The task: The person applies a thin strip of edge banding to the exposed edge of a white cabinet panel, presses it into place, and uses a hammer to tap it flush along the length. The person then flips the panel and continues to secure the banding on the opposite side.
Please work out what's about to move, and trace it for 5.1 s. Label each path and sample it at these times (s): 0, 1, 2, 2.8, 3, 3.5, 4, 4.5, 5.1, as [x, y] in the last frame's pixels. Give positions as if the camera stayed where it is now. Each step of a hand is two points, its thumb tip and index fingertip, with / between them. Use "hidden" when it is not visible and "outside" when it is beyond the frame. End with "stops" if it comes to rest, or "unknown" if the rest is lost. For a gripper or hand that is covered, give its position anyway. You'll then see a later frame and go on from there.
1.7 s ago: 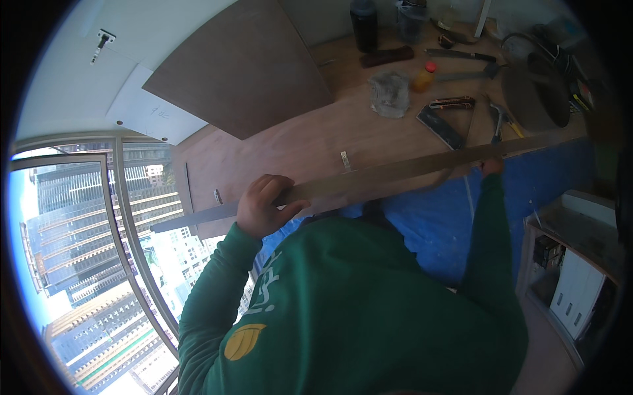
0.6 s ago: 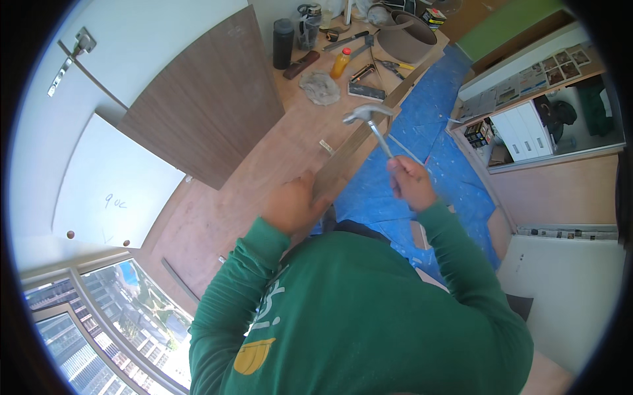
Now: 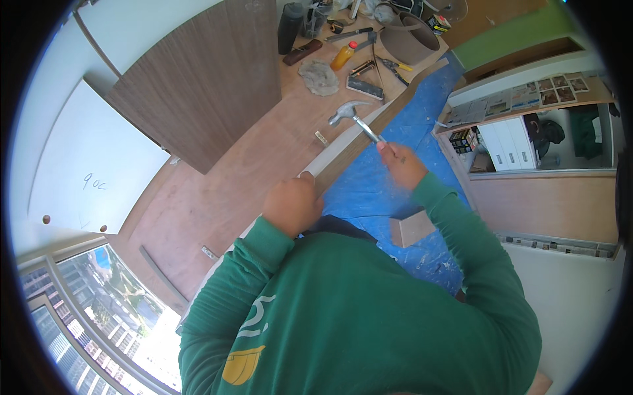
steel claw hammer: [364, 127] [393, 92] [353, 129] [348, 141] [352, 138] [388, 96] [382, 103] [391, 98] [389, 112]
right hand: [378, 144]/[385, 161] [404, 104]/[403, 126] [366, 148]/[371, 165] [360, 155]/[364, 176] [364, 153]/[370, 168] [398, 107]/[401, 130] [391, 114]/[395, 138] [400, 109]/[403, 132] [393, 128]/[397, 151]

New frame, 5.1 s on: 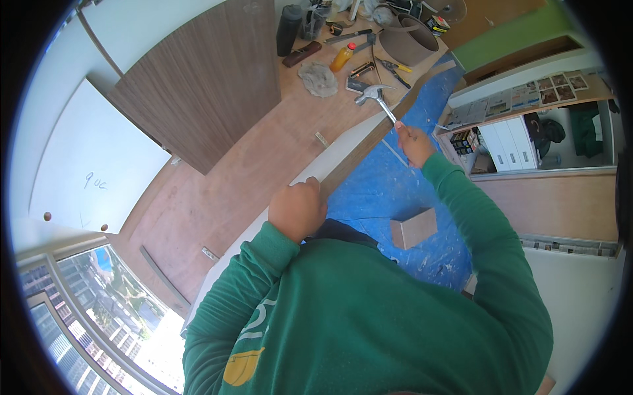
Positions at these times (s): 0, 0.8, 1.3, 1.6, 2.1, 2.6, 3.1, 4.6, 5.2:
steel claw hammer: [387, 111] [358, 131] [372, 112] [385, 90] [387, 98] [369, 111] [282, 206] [327, 171] [395, 126]
long white and wood-grain panel with edge banding: [306, 186] [311, 188] [314, 187] [313, 173] [309, 176] [297, 200] [282, 210] [284, 208] [301, 186]
left hand: [322, 203]/[308, 194] [317, 199]/[304, 192] [307, 195]/[294, 189] [304, 190]/[290, 182] [288, 212]/[269, 193] [252, 254]/[236, 249] [253, 253]/[240, 249] [254, 253]/[242, 250] [254, 250]/[235, 237]
right hand: [391, 126]/[396, 149] [369, 148]/[368, 165] [380, 128]/[379, 146] [392, 104]/[389, 125] [396, 108]/[388, 126] [378, 122]/[380, 143] [301, 213]/[316, 229] [338, 185]/[343, 202] [396, 139]/[386, 159]

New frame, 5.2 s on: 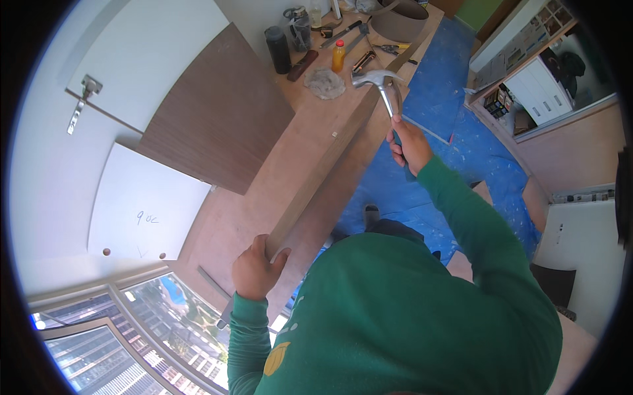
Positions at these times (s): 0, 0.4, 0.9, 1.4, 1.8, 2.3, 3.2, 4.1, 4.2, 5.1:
steel claw hammer: [388, 105] [420, 172] [439, 221] [434, 208] [428, 221] [380, 147] [340, 160] [365, 108] [364, 105] [357, 147]
long white and wood-grain panel with edge banding: [316, 186] [323, 180] [313, 197] [316, 185] [315, 196] [306, 213] [301, 217] [301, 221] [300, 220] [288, 231]
left hand: [283, 251]/[265, 241] [278, 238]/[263, 222] [298, 181]/[284, 188] [318, 152]/[297, 162] [317, 188]/[309, 163] [314, 222]/[293, 198] [315, 219]/[293, 197] [315, 216]/[288, 200] [300, 223]/[273, 211] [294, 232]/[299, 202]
right hand: [392, 117]/[391, 140] [417, 184]/[421, 195] [440, 228]/[447, 229] [434, 217]/[441, 221] [427, 229]/[434, 230] [399, 161]/[393, 158] [365, 164]/[351, 153] [379, 126]/[379, 133] [381, 119]/[383, 129] [383, 173]/[361, 146]

